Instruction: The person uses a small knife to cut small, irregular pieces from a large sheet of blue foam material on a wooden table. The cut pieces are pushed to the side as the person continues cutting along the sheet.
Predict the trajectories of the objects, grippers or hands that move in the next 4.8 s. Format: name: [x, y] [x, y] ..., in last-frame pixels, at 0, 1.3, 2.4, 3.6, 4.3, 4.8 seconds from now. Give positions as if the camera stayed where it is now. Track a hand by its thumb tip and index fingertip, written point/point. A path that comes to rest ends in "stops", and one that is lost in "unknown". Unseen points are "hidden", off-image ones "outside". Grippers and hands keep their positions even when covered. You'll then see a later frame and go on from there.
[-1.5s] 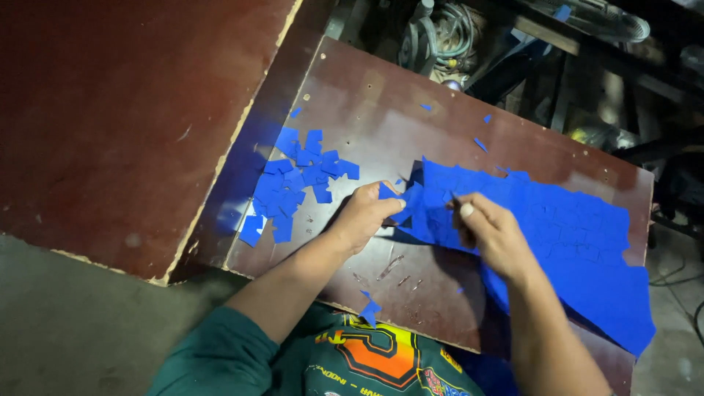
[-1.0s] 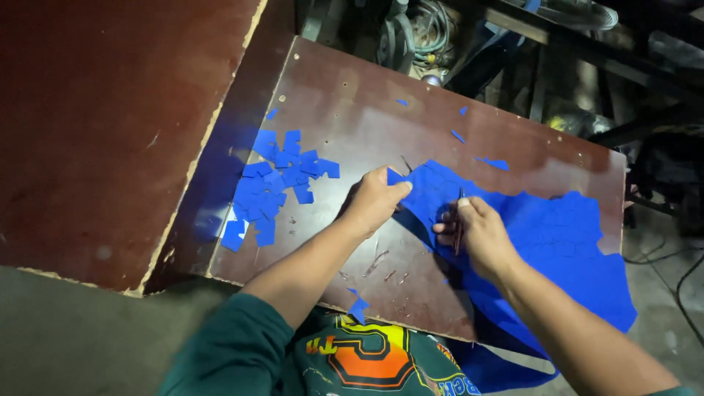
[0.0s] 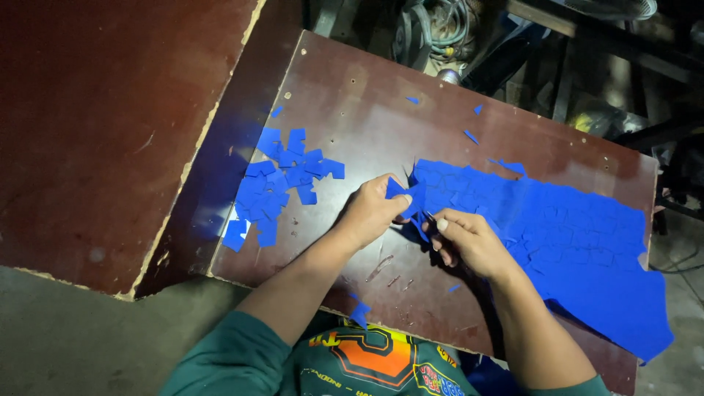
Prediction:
large blue foam sheet: [539, 233] [553, 232] [547, 228] stops
left hand: [409, 205]/[407, 207] [405, 205]/[405, 204] [409, 213]/[412, 211] [417, 219]/[417, 224] [421, 200]/[417, 213] [412, 204]/[414, 207]

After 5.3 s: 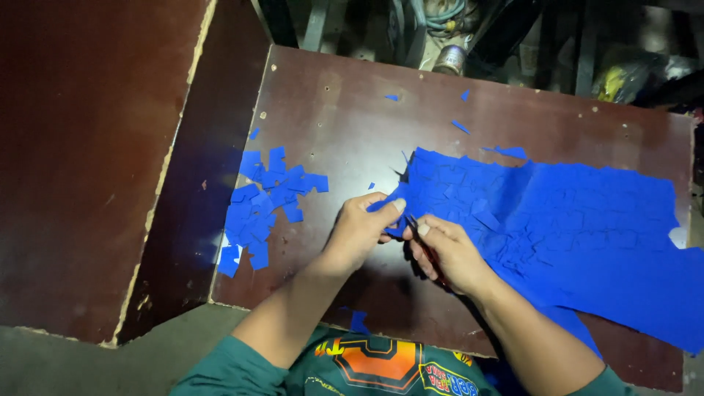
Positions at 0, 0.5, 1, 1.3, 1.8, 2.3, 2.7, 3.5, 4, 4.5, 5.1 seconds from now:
large blue foam sheet: [553, 222] [558, 230] [571, 229] [570, 230] [570, 230] [569, 232] [568, 231] [557, 230] [555, 226] stops
small red-handled cutting snips: [419, 234] [410, 247] [427, 279] [426, 281] [434, 269] [452, 256] [449, 255] [451, 255] [435, 261] [424, 264] [414, 262]
left hand: [404, 205]/[402, 213] [394, 214]/[392, 212] [409, 225]/[408, 228] [410, 229]/[410, 233] [407, 243]/[411, 239] [408, 262]/[416, 241] [394, 268]/[400, 258] [403, 262]/[396, 253] [396, 254]/[393, 247] [390, 258]/[393, 258] [391, 258]/[391, 260]
right hand: [418, 227]/[408, 240] [412, 246]/[407, 262] [426, 259]/[411, 266] [426, 262]/[408, 267] [433, 267]/[423, 283] [456, 246]/[439, 242] [456, 250]/[440, 241] [461, 249]/[447, 237] [446, 259]/[434, 249] [425, 263]/[425, 287] [417, 257]/[418, 281]

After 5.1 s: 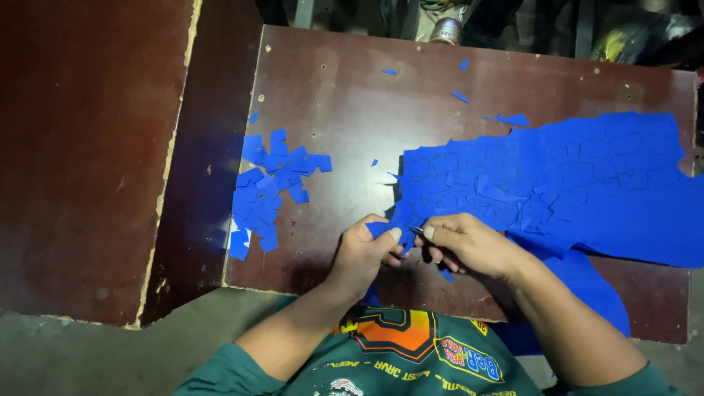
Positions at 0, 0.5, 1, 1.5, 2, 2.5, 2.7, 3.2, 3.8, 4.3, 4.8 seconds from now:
left hand: [397, 232]/[398, 234] [399, 237]/[396, 243] [398, 237]/[398, 242] [400, 236]/[399, 243] [401, 245]/[398, 248] [402, 241]/[401, 246] [403, 242]/[401, 248] [397, 240]/[395, 247] [392, 242]/[387, 245] [393, 239]/[388, 241] [394, 242]/[392, 242]
right hand: [424, 229]/[425, 252] [419, 239]/[414, 255] [415, 240]/[415, 263] [419, 240]/[417, 258] [417, 239]/[416, 264] [421, 240]/[419, 264] [419, 239]/[417, 263] [429, 241]/[426, 263] [416, 230]/[436, 255] [421, 229]/[421, 247] [419, 233]/[435, 248]

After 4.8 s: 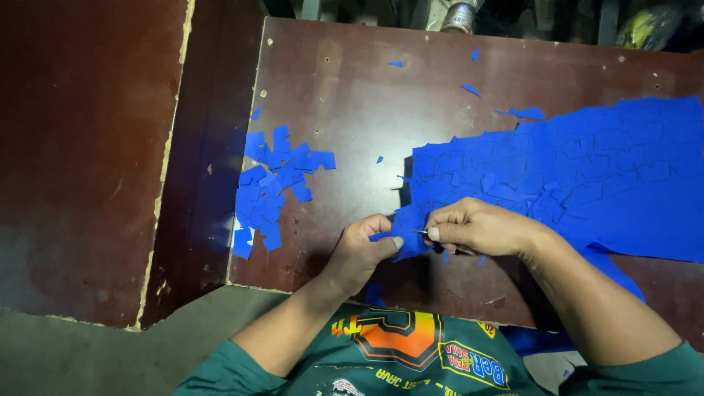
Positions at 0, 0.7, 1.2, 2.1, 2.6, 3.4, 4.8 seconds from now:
large blue foam sheet: [574, 183] [571, 184] [566, 185] [560, 186] [557, 186] [552, 189] [535, 191]
small red-handled cutting snips: [425, 232] [422, 232] [417, 234] [412, 235] [410, 238] [404, 238] [391, 238]
left hand: [401, 241]/[398, 242] [398, 243]/[394, 244] [396, 246]/[390, 248] [393, 248]/[388, 251] [391, 250]/[388, 253] [392, 249]/[384, 253] [384, 246]/[386, 253]
right hand: [427, 233]/[443, 249] [422, 234]/[441, 248] [421, 233]/[438, 248] [413, 235]/[430, 250] [412, 238]/[429, 251] [405, 241]/[423, 255] [392, 240]/[406, 257]

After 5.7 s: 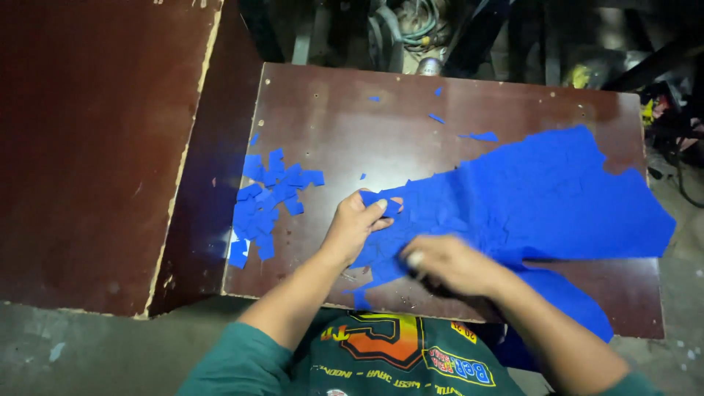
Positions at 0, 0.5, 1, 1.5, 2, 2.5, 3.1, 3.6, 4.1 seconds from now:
large blue foam sheet: [517, 204] [517, 181] [516, 185] [491, 197] [494, 199] [496, 190] stops
small red-handled cutting snips: [408, 259] [467, 176] [470, 170] [452, 199] [496, 178] [533, 184] [448, 195] [437, 190] [438, 187]
small blue foam piece: [381, 204] [383, 209] [408, 196] [420, 189] [428, 191] [427, 186] [429, 179] [430, 167] [428, 171]
left hand: [389, 202]/[385, 203] [395, 211]/[389, 212] [408, 201]/[410, 205] [420, 198]/[422, 200] [418, 196]/[423, 189] [413, 194]/[418, 184] [420, 185]/[423, 176] [421, 174]/[426, 167] [419, 177]/[422, 168]
right hand: [410, 257]/[401, 260] [466, 178]/[477, 173] [471, 174]/[482, 167] [454, 204]/[452, 191] [498, 185]/[495, 176] [533, 188]/[536, 169] [453, 193]/[438, 188] [442, 189]/[430, 187] [444, 189]/[432, 193]

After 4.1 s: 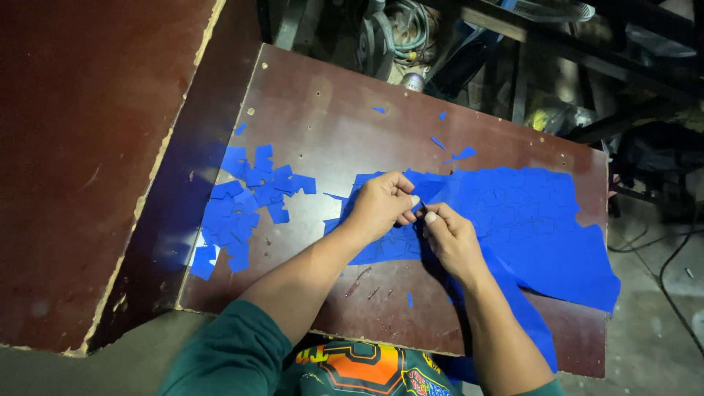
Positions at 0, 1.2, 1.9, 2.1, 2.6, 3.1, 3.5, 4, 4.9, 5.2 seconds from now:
small red-handled cutting snips: [426, 212] [425, 212] [430, 211] [430, 212] [431, 214] [429, 211] [428, 212] [436, 213] [440, 213] [435, 219]
right hand: [432, 216]/[418, 217] [431, 215]/[420, 218] [436, 213]/[421, 214] [435, 214]/[421, 216] [434, 214]/[419, 214] [435, 215]/[421, 216] [435, 215]/[421, 216] [442, 215]/[427, 215] [446, 217]/[431, 208] [440, 222]/[425, 220]

